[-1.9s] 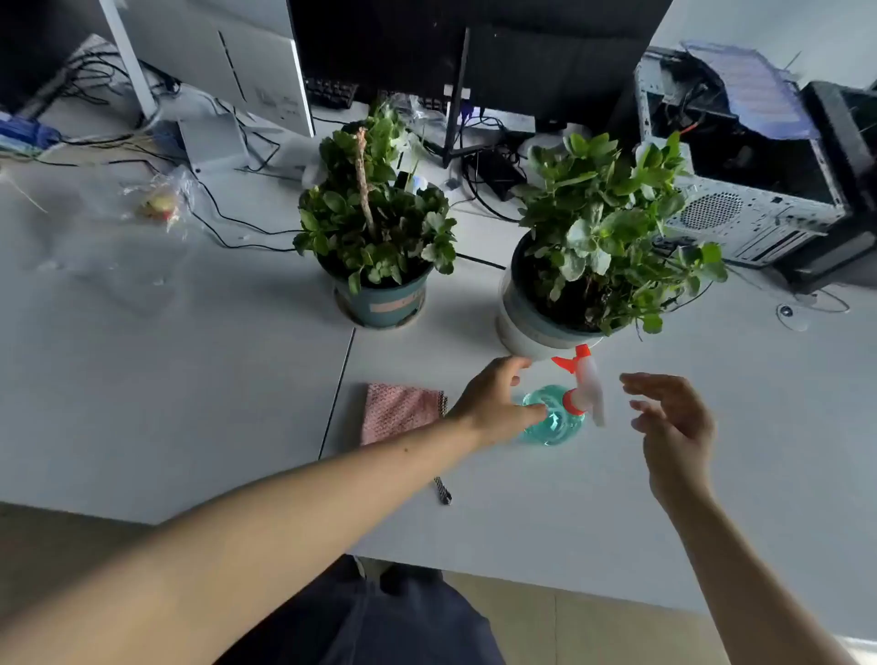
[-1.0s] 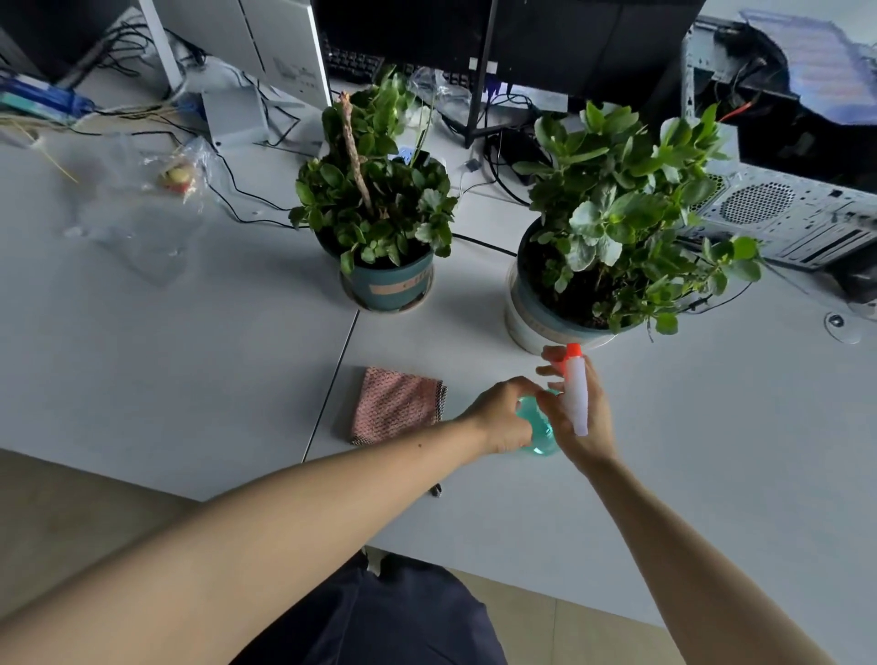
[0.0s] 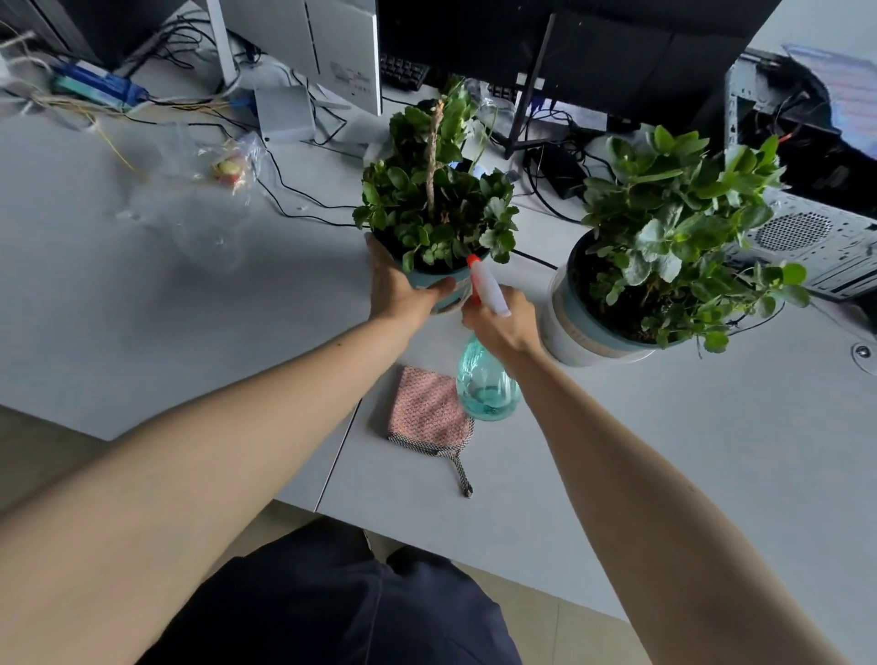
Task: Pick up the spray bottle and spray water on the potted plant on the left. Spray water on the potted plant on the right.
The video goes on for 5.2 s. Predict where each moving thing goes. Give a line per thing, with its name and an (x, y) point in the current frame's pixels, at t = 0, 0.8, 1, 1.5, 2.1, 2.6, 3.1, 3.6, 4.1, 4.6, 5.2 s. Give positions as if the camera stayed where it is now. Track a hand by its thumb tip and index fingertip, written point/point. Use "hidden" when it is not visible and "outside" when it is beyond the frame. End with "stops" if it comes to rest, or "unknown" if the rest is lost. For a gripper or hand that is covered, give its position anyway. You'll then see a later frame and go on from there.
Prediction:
teal spray bottle: (486, 357) (486, 351) (486, 352) (501, 345) (505, 317) (498, 333) (500, 313) (484, 335) (481, 346) (522, 377) (561, 417)
small potted plant with bare stalk: (436, 224) (433, 222) (432, 220) (441, 218) (441, 213) (437, 210) (439, 208) (440, 207) (443, 206) stops
left hand: (455, 281)/(390, 236) (441, 269)/(397, 229) (432, 266)/(396, 213) (403, 266)/(413, 224) (409, 262)/(406, 227) (387, 219)/(390, 204) (421, 255)/(388, 224) (401, 239)/(396, 208) (402, 233)/(396, 203) (504, 296)/(509, 297) (581, 311)/(587, 284)
right hand: (472, 306)/(468, 313) (469, 307)/(474, 314) (464, 302)/(469, 313) (494, 304)/(486, 291) (492, 280)/(486, 259) (489, 296)/(483, 271) (491, 271)/(484, 251) (475, 294)/(474, 281) (473, 300)/(480, 266) (532, 337)/(537, 313) (592, 363)/(586, 363)

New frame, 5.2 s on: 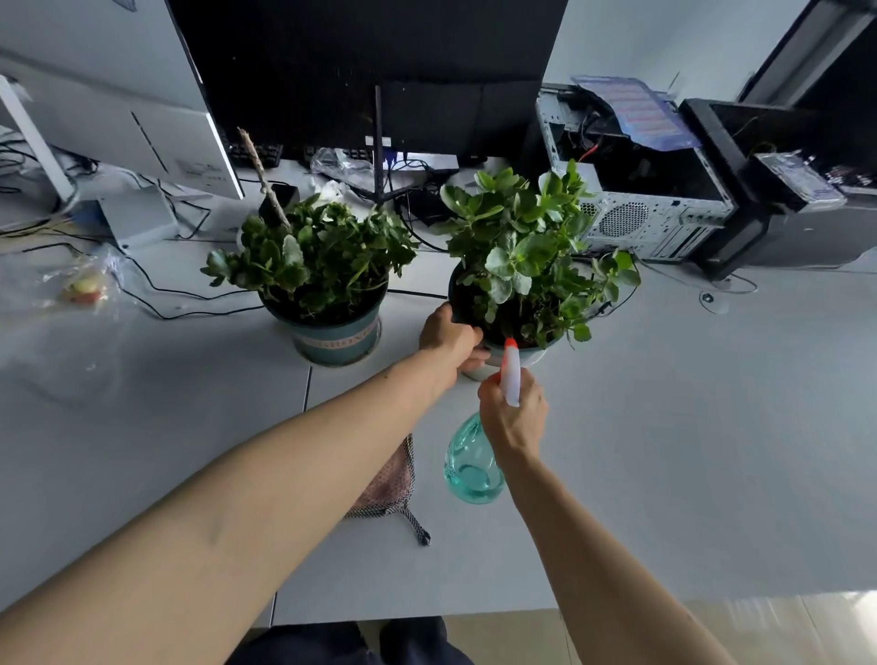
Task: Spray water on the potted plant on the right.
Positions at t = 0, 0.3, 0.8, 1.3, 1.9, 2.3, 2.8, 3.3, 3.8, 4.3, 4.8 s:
teal spray bottle: (482, 439) (477, 432) (475, 424) (490, 431) (539, 431) (530, 429) (520, 424) (520, 419) (518, 416) (519, 418) (517, 424)
large potted plant with pink flower: (521, 270) (518, 266) (517, 263) (518, 264) (520, 273) (520, 270) (506, 258) stops
left hand: (473, 335)/(472, 309) (466, 326)/(469, 305) (464, 323)/(467, 298) (455, 322)/(462, 300) (439, 287)/(452, 262) (458, 316)/(454, 284) (434, 275)/(425, 261) (431, 281)/(444, 279) (429, 280)/(442, 278) (409, 302)/(404, 303) (386, 441)/(372, 396)
right hand: (493, 380)/(492, 380) (481, 374)/(481, 369) (491, 367)/(493, 364) (491, 392)/(489, 370) (525, 408)/(515, 380) (516, 405)/(504, 380) (510, 399)/(496, 374) (504, 402)/(486, 364) (500, 386)/(486, 343) (511, 391)/(525, 352) (490, 419)/(556, 385)

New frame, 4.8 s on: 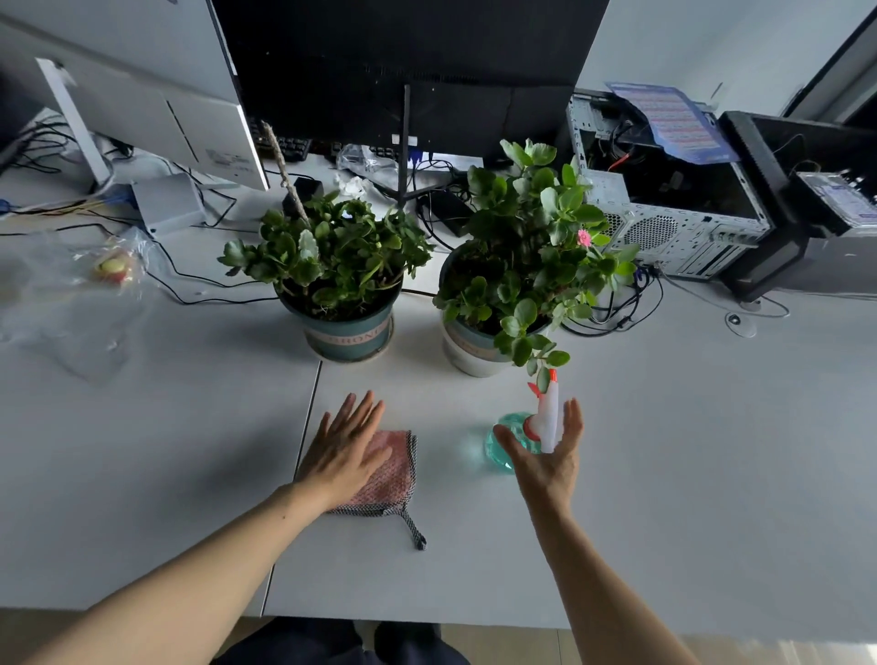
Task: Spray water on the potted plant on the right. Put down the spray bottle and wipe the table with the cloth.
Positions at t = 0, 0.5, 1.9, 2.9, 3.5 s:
pink cloth: (375, 472) (370, 469) (438, 399) (313, 416) (403, 429)
left hand: (389, 442)/(378, 395) (367, 480)/(367, 431) (426, 412)/(443, 377) (304, 449)/(301, 415) (397, 446)/(401, 399)
right hand: (496, 429)/(566, 399) (404, 475)/(447, 451) (439, 417)/(456, 380) (318, 428)/(322, 386) (412, 445)/(417, 401)

